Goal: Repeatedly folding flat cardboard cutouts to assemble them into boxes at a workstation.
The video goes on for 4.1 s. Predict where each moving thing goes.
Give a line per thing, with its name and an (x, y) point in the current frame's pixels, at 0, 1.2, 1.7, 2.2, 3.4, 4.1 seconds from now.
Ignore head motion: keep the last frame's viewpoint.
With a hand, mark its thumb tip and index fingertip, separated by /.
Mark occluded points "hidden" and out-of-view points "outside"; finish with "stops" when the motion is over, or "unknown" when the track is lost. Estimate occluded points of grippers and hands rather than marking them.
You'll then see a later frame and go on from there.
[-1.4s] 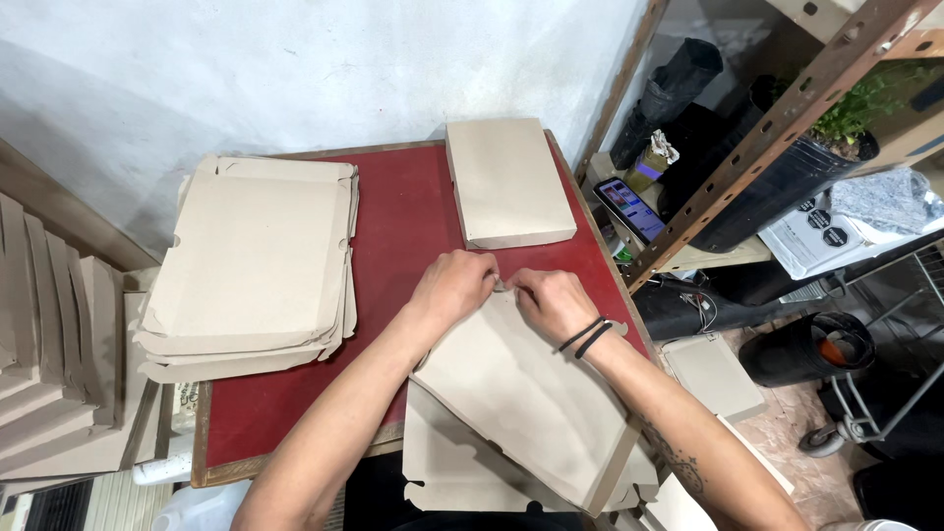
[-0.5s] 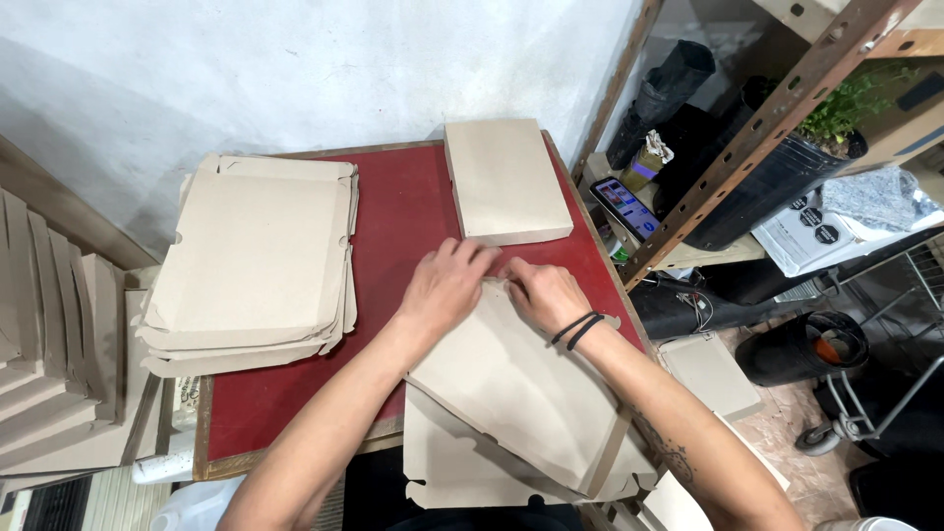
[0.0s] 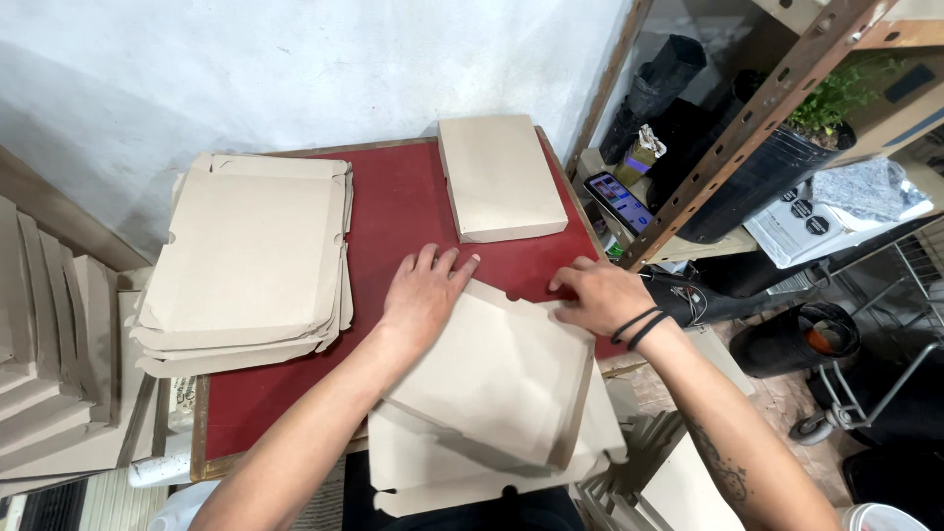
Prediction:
tan cardboard box blank with side flaps: (494, 372) (481, 398) (480, 397) (471, 379) (495, 407) (487, 397)
left hand: (442, 291)/(471, 267) (493, 274)/(497, 274) (469, 273)/(476, 260) (434, 290)/(467, 264) (484, 283)/(484, 281) (462, 271)/(456, 270)
right hand: (556, 313)/(556, 291) (515, 283)/(509, 280) (515, 282)/(510, 280) (542, 298)/(549, 277) (505, 295)/(502, 293) (508, 298)/(495, 286)

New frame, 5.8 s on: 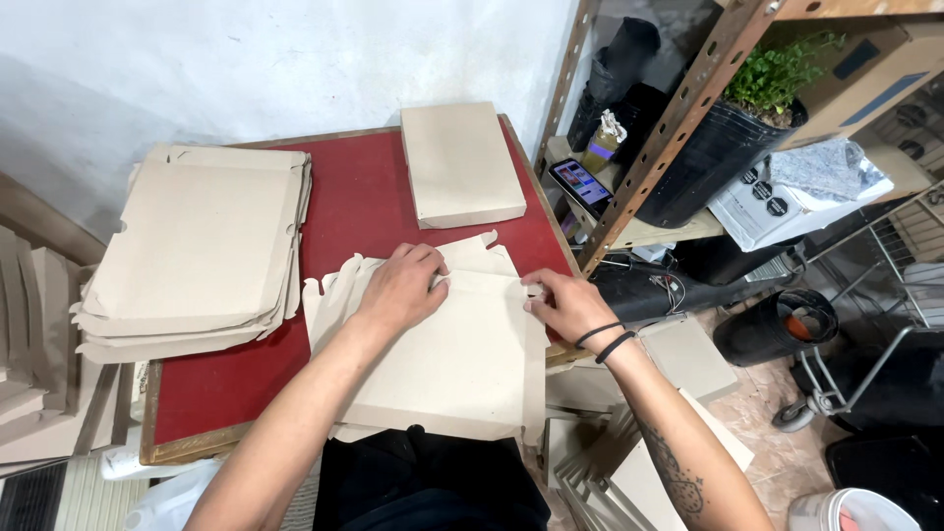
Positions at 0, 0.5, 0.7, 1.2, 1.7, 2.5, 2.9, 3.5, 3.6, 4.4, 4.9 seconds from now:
tan cardboard box blank with side flaps: (445, 351) (440, 343) (435, 352) (371, 296) (156, 234) (150, 202) stops
flat tan cardboard cutout: (332, 302) (415, 439) (415, 451) (349, 412) (216, 331) hidden hidden hidden hidden hidden hidden
tan cardboard box lid: (460, 162) (460, 162) (460, 162) (460, 162) (460, 162) (427, 200) (419, 173) (419, 166) (420, 165) (368, 161) (283, 163)
left hand: (441, 284)/(440, 277) (427, 279)/(423, 258) (423, 283)/(422, 269) (324, 238)/(318, 223) (152, 207)/(107, 158) (442, 269)/(434, 216) (449, 260)/(411, 189) (420, 252)/(401, 190) (417, 255)/(398, 190) (366, 231)/(335, 185) (253, 216)/(206, 178)
right hand: (531, 305)/(526, 278) (501, 266)/(498, 254) (499, 271)/(501, 253) (496, 281)/(500, 249) (297, 247)/(328, 213) (482, 243)/(489, 219) (447, 238)/(445, 205) (413, 238)/(409, 200) (411, 237)/(410, 200) (498, 247)/(503, 229) (505, 241)/(510, 228)

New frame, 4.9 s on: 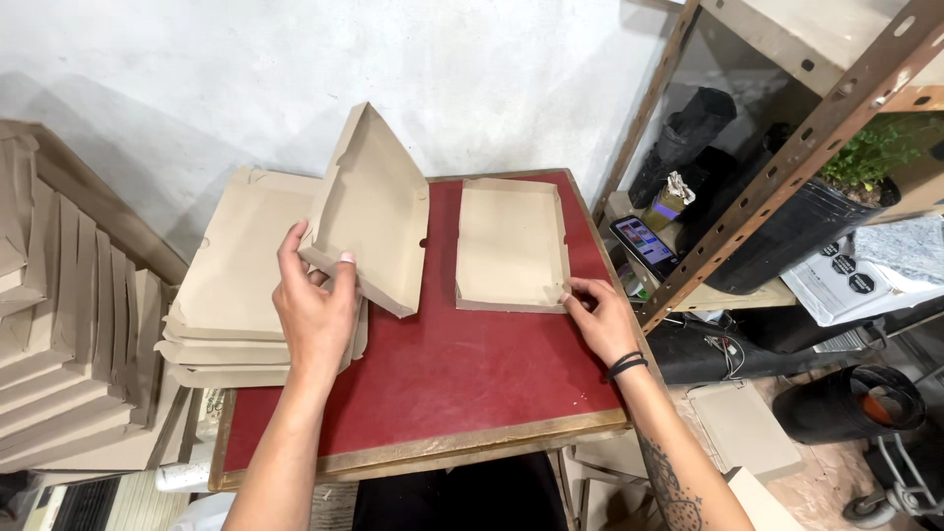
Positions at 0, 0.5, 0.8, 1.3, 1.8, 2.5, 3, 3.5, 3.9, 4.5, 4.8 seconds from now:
tan cardboard box lid: (369, 211) (251, 258) (288, 256) stops
tan cardboard box tray: (510, 245) (490, 299) (485, 310) (479, 347) (516, 387) (521, 392) (517, 398) (516, 392) (491, 404) (476, 417) (472, 425)
left hand: (344, 263)/(307, 227) (213, 296)/(140, 277) (294, 299)/(235, 264) (489, 374)/(491, 345) (456, 304)/(461, 294) (458, 301)/(462, 301) (458, 303)/(457, 308) (450, 319)/(468, 289) (425, 334)/(454, 293) (467, 308)/(477, 296) (475, 299)/(478, 299)
right hand: (567, 296)/(571, 282) (568, 320)/(559, 319) (564, 333)/(559, 316) (529, 306)/(534, 284) (482, 300)/(477, 298) (484, 306)/(482, 305) (481, 308)/(478, 306) (473, 314)/(483, 307) (563, 342)/(565, 297) (511, 315)/(503, 303) (502, 315)/(497, 307)

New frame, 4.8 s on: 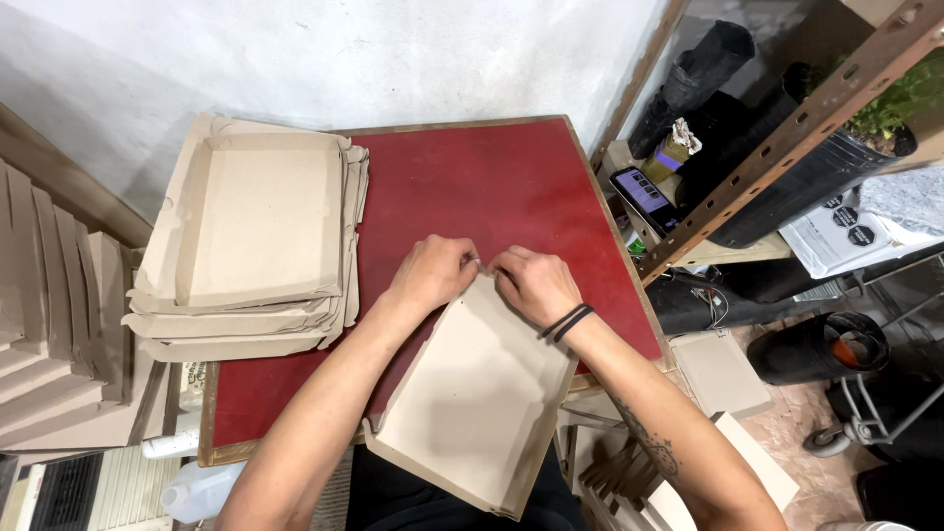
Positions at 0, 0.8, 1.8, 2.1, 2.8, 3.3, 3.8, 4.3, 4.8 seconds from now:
tan cardboard box tray: (472, 391) (494, 370) (502, 375) (502, 374) (502, 355) (486, 394) (480, 396) (508, 391) (494, 330)
left hand: (472, 262)/(475, 261) (444, 290)/(453, 262) (468, 250)/(472, 250) (451, 254)/(450, 251) (449, 294)/(462, 256) (497, 263)/(499, 264) (496, 255)/(491, 259) (478, 270)/(485, 257) (490, 294)/(471, 249)
right hand: (501, 278)/(495, 270) (517, 279)/(520, 239) (495, 266)/(490, 262) (500, 265)/(497, 262) (555, 272)/(557, 255) (527, 276)/(519, 267) (518, 272)/(512, 266) (521, 270)/(517, 262) (522, 312)/(523, 277)

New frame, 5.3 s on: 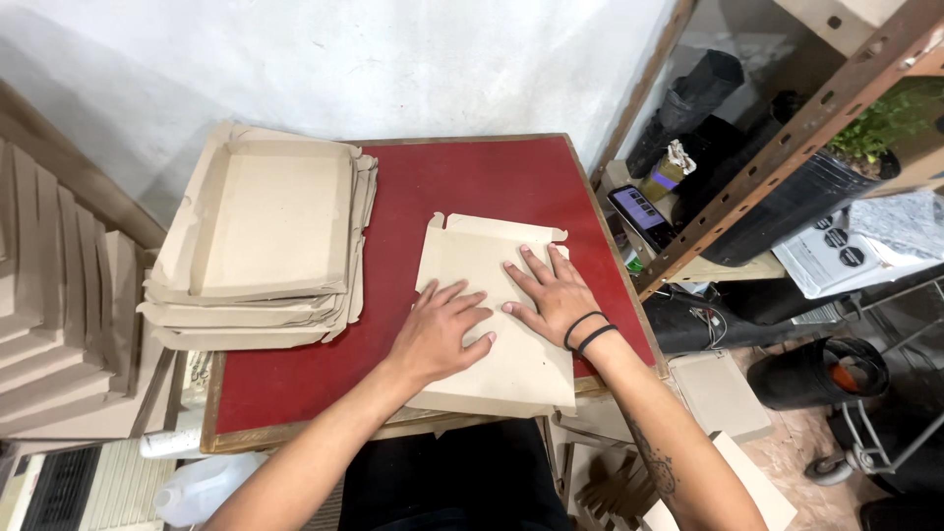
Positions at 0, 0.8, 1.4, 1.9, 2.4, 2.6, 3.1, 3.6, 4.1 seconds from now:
tan cardboard box lid: (274, 220) (265, 222) (206, 152) (452, 241) (527, 329) (522, 330) (522, 342) (521, 357) (515, 359)
tan cardboard box tray: (494, 314) (487, 316) (437, 221) (303, 260) stops
left hand: (491, 341)/(491, 316) (322, 301)/(325, 292) (294, 281)/(299, 283) (482, 369)/(471, 366) (526, 354)/(526, 329) (496, 322)/(496, 303) (476, 259)/(483, 235) (487, 250)/(491, 246) (488, 248)/(489, 250)
right hand: (504, 309)/(508, 268) (551, 300)/(570, 285) (507, 208)/(517, 198) (539, 182)/(519, 171) (581, 258)/(575, 242) (572, 260)/(571, 246) (514, 256)/(508, 241) (512, 253)/(505, 251) (512, 257)/(505, 253)

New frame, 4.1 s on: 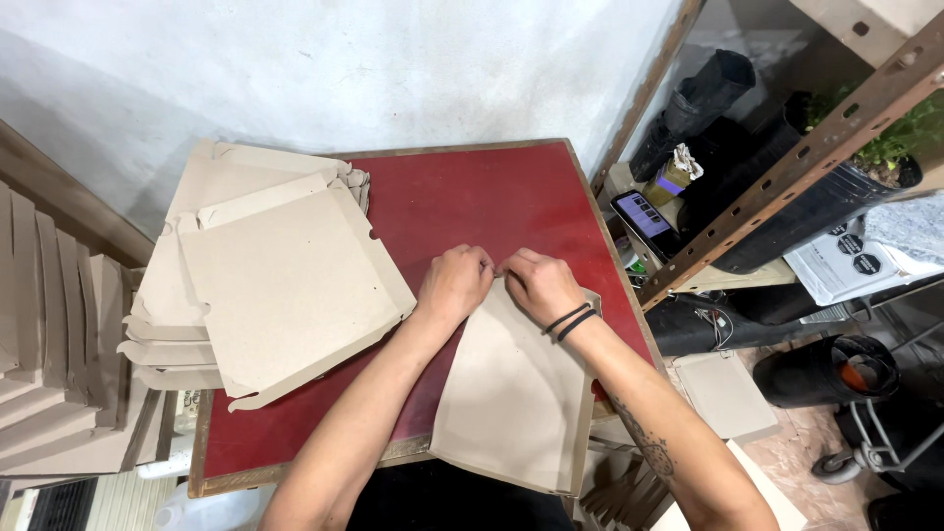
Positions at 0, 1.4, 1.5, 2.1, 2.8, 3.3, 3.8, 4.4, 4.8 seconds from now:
tan cardboard box lid: (516, 381) (540, 382) (539, 382) (537, 386) (522, 385) (506, 407) (521, 407) (544, 423) (539, 411)
left hand: (487, 265)/(487, 266) (495, 281)/(500, 275) (495, 279)/(499, 275) (486, 281)/(492, 270) (518, 313)/(508, 285) (513, 290)/(518, 284) (500, 292)/(515, 265) (492, 322)/(518, 280) (498, 293)/(501, 286)
right hand: (511, 275)/(504, 270) (533, 289)/(524, 277) (530, 289)/(521, 280) (522, 288)/(519, 284) (561, 299)/(562, 266) (557, 299)/(548, 287) (550, 295)/(546, 287) (550, 304)/(553, 283) (541, 310)/(533, 293)

